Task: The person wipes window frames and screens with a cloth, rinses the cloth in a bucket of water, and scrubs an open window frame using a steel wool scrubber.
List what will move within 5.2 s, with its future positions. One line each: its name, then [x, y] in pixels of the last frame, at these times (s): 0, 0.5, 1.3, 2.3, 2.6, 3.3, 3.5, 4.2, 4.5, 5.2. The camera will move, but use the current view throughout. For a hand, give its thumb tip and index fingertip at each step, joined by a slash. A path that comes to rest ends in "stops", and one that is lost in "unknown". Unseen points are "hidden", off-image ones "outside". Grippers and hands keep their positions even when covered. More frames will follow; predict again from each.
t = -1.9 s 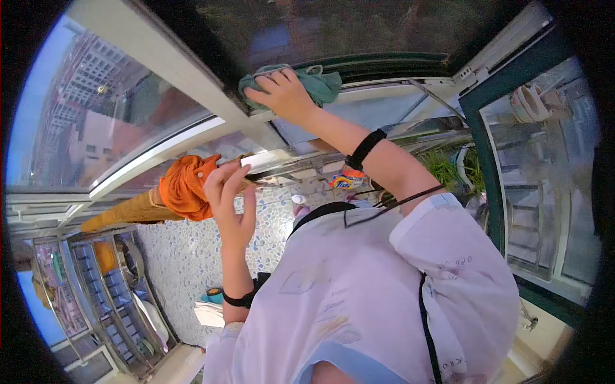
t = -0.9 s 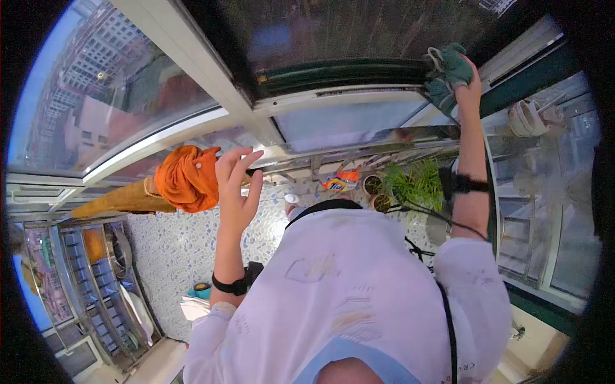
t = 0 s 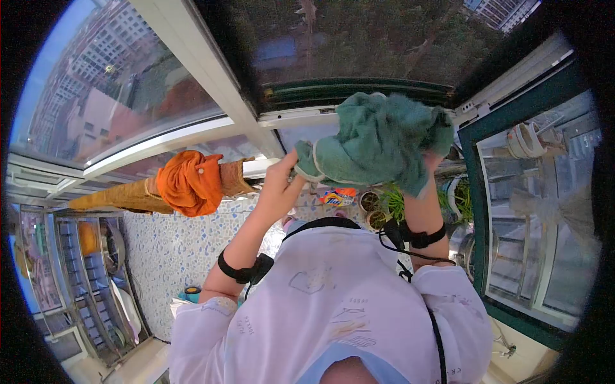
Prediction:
green cloth: [380, 141] [357, 171] [304, 160] [379, 208] [412, 251] [379, 236] [386, 215] [448, 306] [403, 355] [316, 379]
white-framed casement window: [543, 197] [543, 197] [543, 197] [543, 197] [543, 197] [543, 197] [543, 197] [543, 197] [543, 197] [578, 251]
left hand: [306, 173]/[309, 156] [314, 172]/[316, 139] [275, 165]/[280, 133] [374, 230]/[388, 195] [406, 254]/[405, 223] [380, 242]/[363, 215] [387, 223]/[373, 191] [447, 311]/[444, 296] [404, 358]/[388, 355] [322, 381]/[295, 378]
right hand: [443, 119]/[407, 97] [372, 141]/[360, 134] [307, 183]/[315, 117] [370, 224]/[405, 182] [416, 279]/[439, 235] [434, 262]/[443, 234] [441, 245]/[445, 225] [461, 332]/[465, 329] [505, 320]/[519, 314] [514, 323]/[508, 322]

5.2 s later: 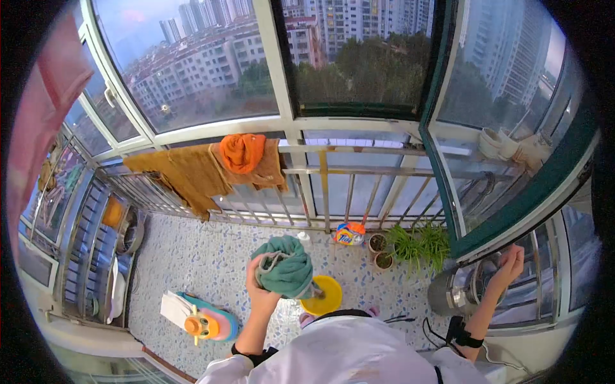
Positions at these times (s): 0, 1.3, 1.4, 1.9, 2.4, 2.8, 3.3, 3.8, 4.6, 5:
green cloth: [283, 266] [224, 267] [228, 264] [290, 217] [311, 186] [311, 114] [306, 96] [288, 111] [245, 211] [264, 252]
white-framed casement window: [504, 110] [360, 25] [359, 21] [359, 15] [358, 3] [359, 1] outside [356, 7] [343, 48] [318, 119]
left hand: [289, 275]/[264, 251] [245, 273]/[216, 258] [246, 271]/[217, 257] [292, 237]/[260, 229] [311, 221]/[280, 213] [318, 163]/[292, 137] [321, 139]/[300, 109] [308, 152]/[282, 127] [277, 239]/[247, 223] [277, 265]/[263, 250]
right hand: [515, 245]/[509, 249] [333, 7]/[332, 1] [323, 6]/[325, 5] [302, 9]/[301, 4] [285, 8]/[295, 7] [268, 9]/[293, 13] [269, 8]/[292, 9] [268, 18]/[282, 28] [269, 29]/[277, 30] [285, 237]/[282, 240]

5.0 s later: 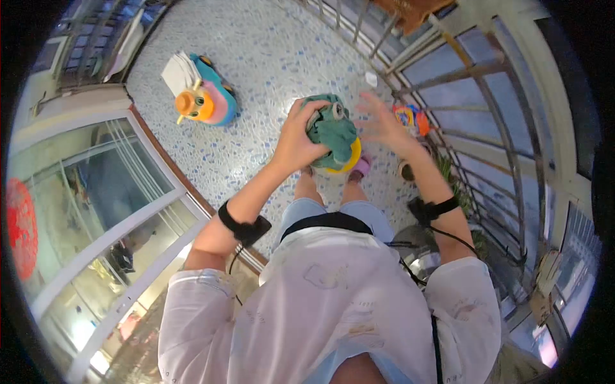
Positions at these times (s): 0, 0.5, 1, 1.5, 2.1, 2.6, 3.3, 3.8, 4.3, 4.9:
green cloth: [331, 128] [336, 147] [336, 142] [334, 154] [343, 150] stops
yellow bucket: [343, 156] [343, 156] [334, 136] [333, 138] [334, 141] [335, 144] stops
steel wool scrubber: hidden [334, 126] hidden hidden [323, 148] [325, 158] [329, 160] [342, 151] stops
left hand: [330, 138]/[328, 100] [335, 156]/[334, 138] [319, 161]/[321, 157] [321, 163]/[322, 158] [322, 162]/[321, 159] [321, 163]/[321, 159] [324, 158]/[325, 149] [336, 162]/[337, 152] [324, 161]/[330, 154] [293, 174]/[292, 172]
right hand: [371, 102]/[362, 94] [335, 149]/[339, 147] [336, 144]/[337, 141] [334, 144]/[335, 134] [324, 147]/[323, 139] [325, 159]/[325, 154] [326, 163]/[327, 154] [340, 144]/[342, 142] [343, 146]/[344, 144] [339, 155]/[342, 150]

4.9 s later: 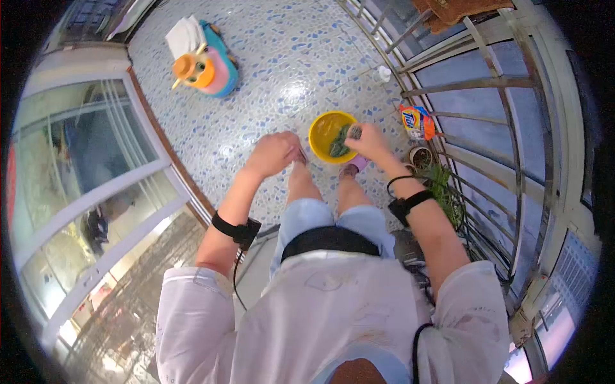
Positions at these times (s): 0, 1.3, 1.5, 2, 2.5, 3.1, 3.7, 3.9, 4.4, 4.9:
steel wool scrubber: [355, 133] [357, 144] [371, 137] [378, 128] [355, 120] [319, 74] outside outside outside outside
left hand: [295, 151]/[294, 149] [230, 153]/[235, 137] [251, 131]/[255, 114] [250, 87]/[258, 74] [157, 62]/[162, 53] [140, 62]/[144, 53] [139, 36]/[142, 30] [153, 3]/outside outside outside
right hand: [348, 138]/[352, 134] [348, 154]/[369, 127] [360, 143]/[376, 121] [367, 134]/[383, 114] [344, 124]/[362, 108] [308, 79]/[326, 63] outside outside outside outside

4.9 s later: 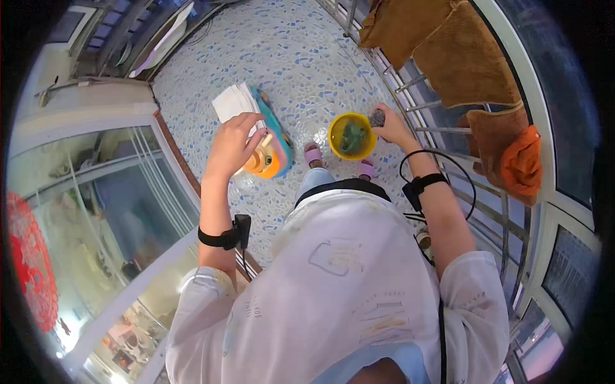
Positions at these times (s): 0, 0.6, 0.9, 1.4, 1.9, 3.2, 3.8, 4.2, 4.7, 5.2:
steel wool scrubber: [377, 119] [373, 117] [368, 110] [372, 100] [369, 90] [357, 35] outside outside outside outside
left hand: [262, 128]/[262, 117] [237, 101]/[239, 91] [221, 108]/[222, 98] [213, 113]/[215, 106] [210, 103]/[212, 95] unknown
right hand: [374, 126]/[375, 109] [367, 127]/[377, 97] [361, 119]/[374, 94] [361, 103]/[381, 89] [360, 96]/[376, 82] [360, 46]/[354, 26] [388, 4]/outside outside unknown

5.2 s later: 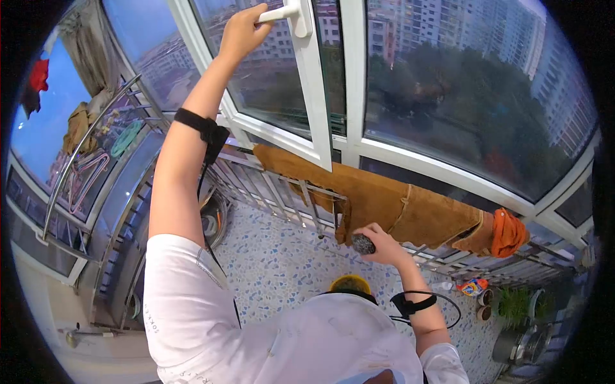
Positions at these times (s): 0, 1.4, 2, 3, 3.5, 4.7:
steel wool scrubber: [363, 244] [351, 247] [278, 199] [130, 99] [123, 83] [148, 87]
white-framed casement window: [264, 67] [189, 156] [162, 122] [149, 118] [154, 118] [167, 116]
left hand: [271, 16]/[260, 15] [124, 117]/[112, 102] [122, 112]/[116, 97] [125, 113]/[119, 98] [129, 110]/[120, 94] [134, 106]/[128, 83]
right hand: [364, 256]/[357, 230] [349, 254]/[346, 235] [275, 206]/[273, 178] [120, 85]/[121, 79] [112, 62]/[122, 55] [132, 81]/[150, 61]

